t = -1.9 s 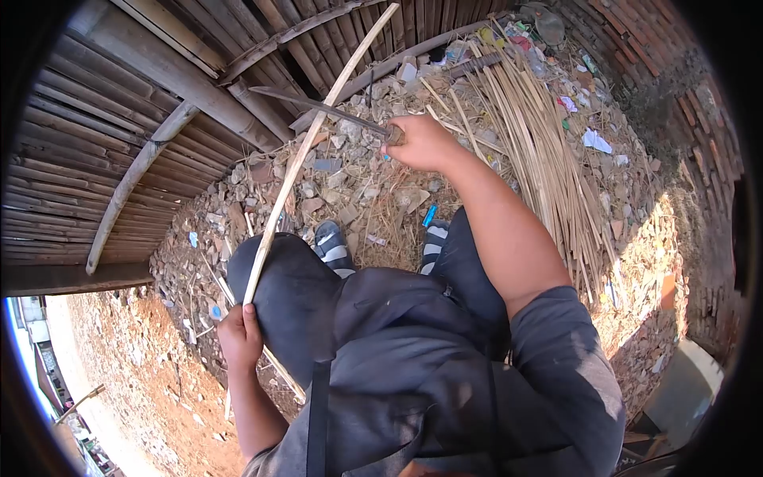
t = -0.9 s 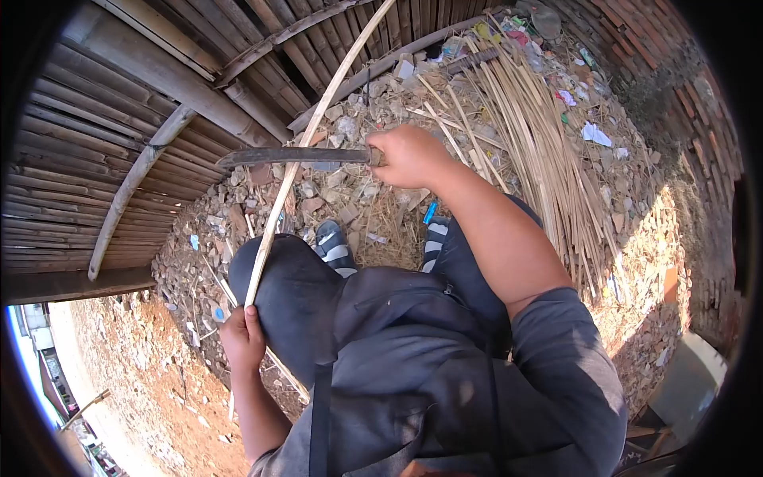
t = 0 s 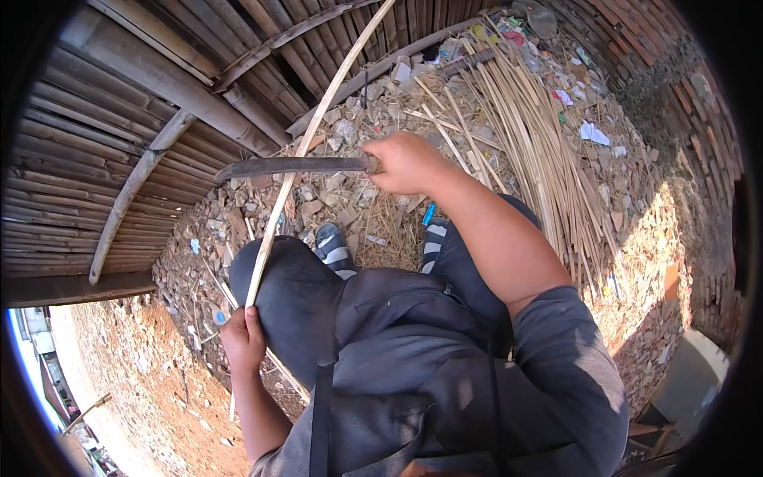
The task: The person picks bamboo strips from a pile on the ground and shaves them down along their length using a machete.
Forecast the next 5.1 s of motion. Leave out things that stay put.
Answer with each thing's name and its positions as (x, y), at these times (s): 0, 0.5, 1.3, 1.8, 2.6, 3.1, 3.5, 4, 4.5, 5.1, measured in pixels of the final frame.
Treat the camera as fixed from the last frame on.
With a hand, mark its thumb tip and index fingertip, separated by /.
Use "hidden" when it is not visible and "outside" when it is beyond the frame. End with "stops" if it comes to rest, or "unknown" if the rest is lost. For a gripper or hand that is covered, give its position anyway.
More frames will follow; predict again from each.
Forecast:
machete: (305, 165) (310, 147) (326, 121) (314, 159) (313, 160) (314, 145) (322, 140) (311, 150) stops
right hand: (371, 176)/(370, 158) (371, 172)/(372, 153) (379, 157)/(382, 136) (379, 174)/(375, 156) (380, 174)/(377, 153) (378, 171)/(377, 152) (379, 166)/(380, 148) (372, 172)/(374, 153) stops

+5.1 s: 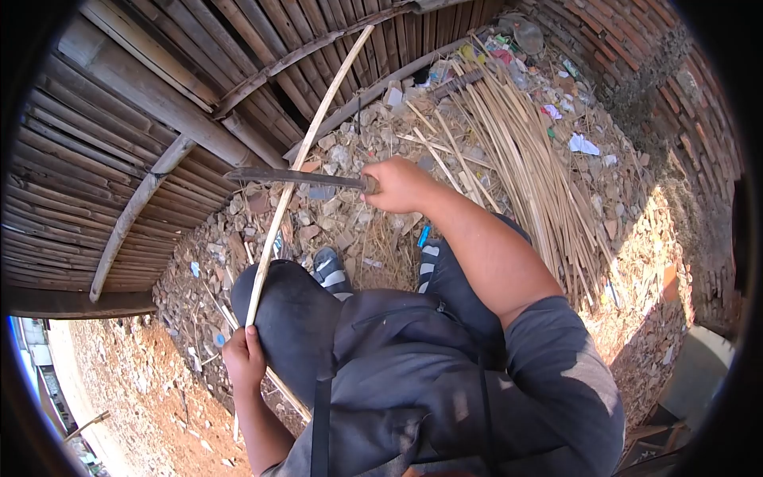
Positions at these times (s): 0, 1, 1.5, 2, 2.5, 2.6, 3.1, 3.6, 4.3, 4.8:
machete: (308, 178) (313, 168) (319, 166) (320, 151) (320, 159) (321, 154) (316, 169) (315, 167) (308, 186) (310, 181)
right hand: (366, 199)/(366, 183) (375, 191)/(373, 171) (371, 197)/(375, 178) (373, 187)/(375, 166) (378, 186)/(378, 169) (379, 184)/(381, 168) (376, 192)/(377, 174) (371, 197)/(372, 173) (369, 202)/(370, 183) (370, 200)/(368, 174)

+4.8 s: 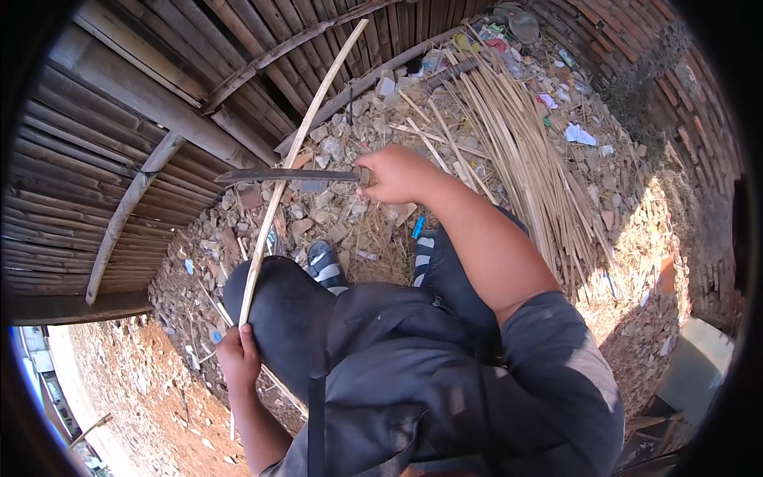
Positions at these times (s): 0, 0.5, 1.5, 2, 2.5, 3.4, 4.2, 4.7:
machete: (300, 174) (302, 175) (293, 187) (291, 192) (308, 144) (296, 184) (340, 108) (346, 109)
long thin bamboo strip: (273, 204) (274, 205) (270, 205) (269, 205) (270, 199) (269, 201) (275, 201) (284, 215)
left hand: (244, 323)/(247, 342) (244, 323)/(246, 342) (244, 323)/(245, 340) (244, 321)/(246, 339) (243, 321)/(246, 339) (243, 322)/(246, 339) (243, 321)/(245, 339) (236, 336)/(232, 355)
right hand: (361, 193)/(359, 165) (364, 191)/(365, 174) (361, 196)/(359, 179) (363, 205)/(355, 187) (364, 181)/(365, 157) (361, 196)/(357, 175) (381, 157)/(387, 140) (392, 154)/(396, 132)

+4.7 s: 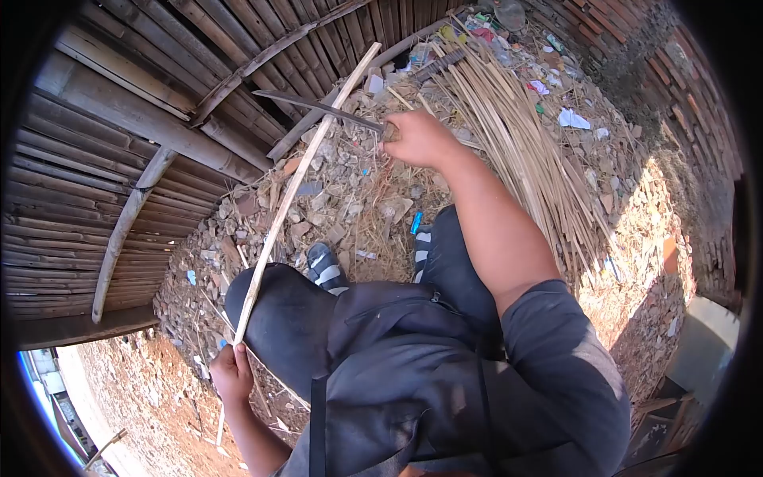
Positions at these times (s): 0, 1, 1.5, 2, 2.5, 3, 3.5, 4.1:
machete: (331, 111) (314, 131) (362, 78) (368, 80) (497, 58) (539, 194) (532, 200) (537, 211)
long thin bamboo strip: (279, 221) (270, 225) (218, 319) (244, 353) hidden hidden hidden hidden
left hand: (239, 344)/(238, 363) (242, 355)/(243, 372) (259, 395)/(261, 397) (282, 400)/(282, 408) unknown
right hand: (381, 153)/(384, 130) (377, 160)/(379, 145) (390, 132)/(403, 118) (388, 131)/(405, 114) (477, 101)/(486, 94) (536, 228)/(545, 223) (529, 233)/(539, 229) (536, 246)/(542, 241)

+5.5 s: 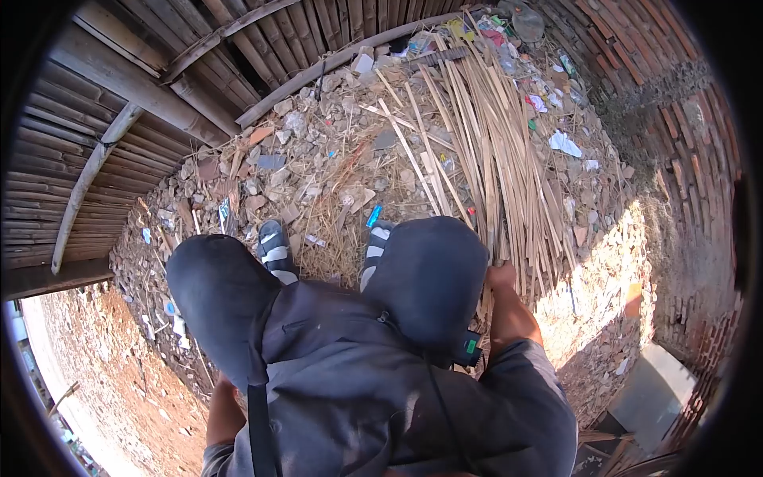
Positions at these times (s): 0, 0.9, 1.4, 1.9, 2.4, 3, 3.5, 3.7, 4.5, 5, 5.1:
machete: (501, 236) (503, 236) (504, 235) (511, 248) (545, 289) (522, 217) (426, 259) (429, 261) (245, 211) (220, 204) (218, 219)
flat pale bamboo strip: hidden hidden hidden hidden hidden (483, 176) (356, 258) (335, 285) (201, 254) (236, 237) (240, 235)
right hand: (491, 267)/(501, 263) (485, 269)/(500, 267) (485, 271)/(500, 267) (499, 280)/(508, 278) (535, 320)/(541, 318) (516, 266)/(526, 255) (451, 336)/(458, 314) (468, 333)/(469, 312) (323, 235)/(323, 206) (292, 215)/(290, 189) (291, 222)/(289, 197)

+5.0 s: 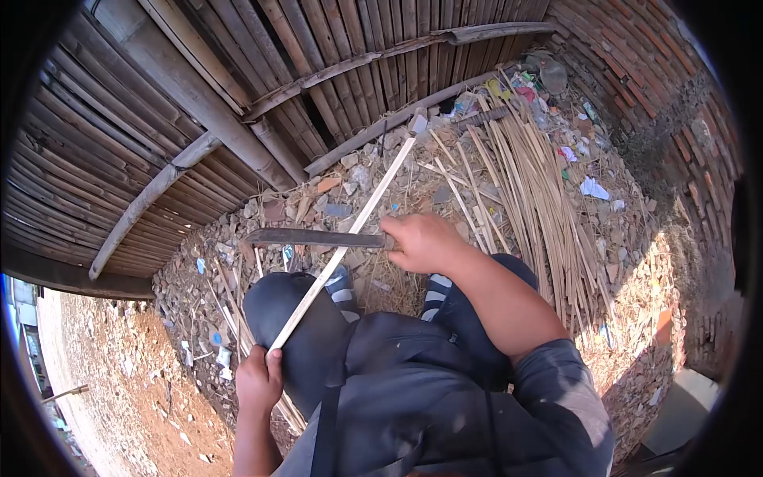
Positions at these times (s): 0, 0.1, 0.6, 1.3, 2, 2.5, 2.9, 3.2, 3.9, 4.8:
machete: (324, 238) (324, 252) (322, 255) (345, 198) (306, 257) (333, 234) (345, 191) (340, 194) (358, 169) (329, 220)
flat pale bamboo strip: (328, 272) (331, 270) (326, 272) (332, 270) (313, 273) (313, 266) (321, 262) stops
right hand: (391, 253)/(391, 231) (392, 258)/(391, 237) (390, 259)/(392, 241) (408, 231)/(408, 214) (376, 262)/(370, 243) (395, 248)/(392, 234) (399, 229)/(402, 210) (391, 232)/(391, 215) (399, 214)/(404, 197) (390, 239)/(389, 223)

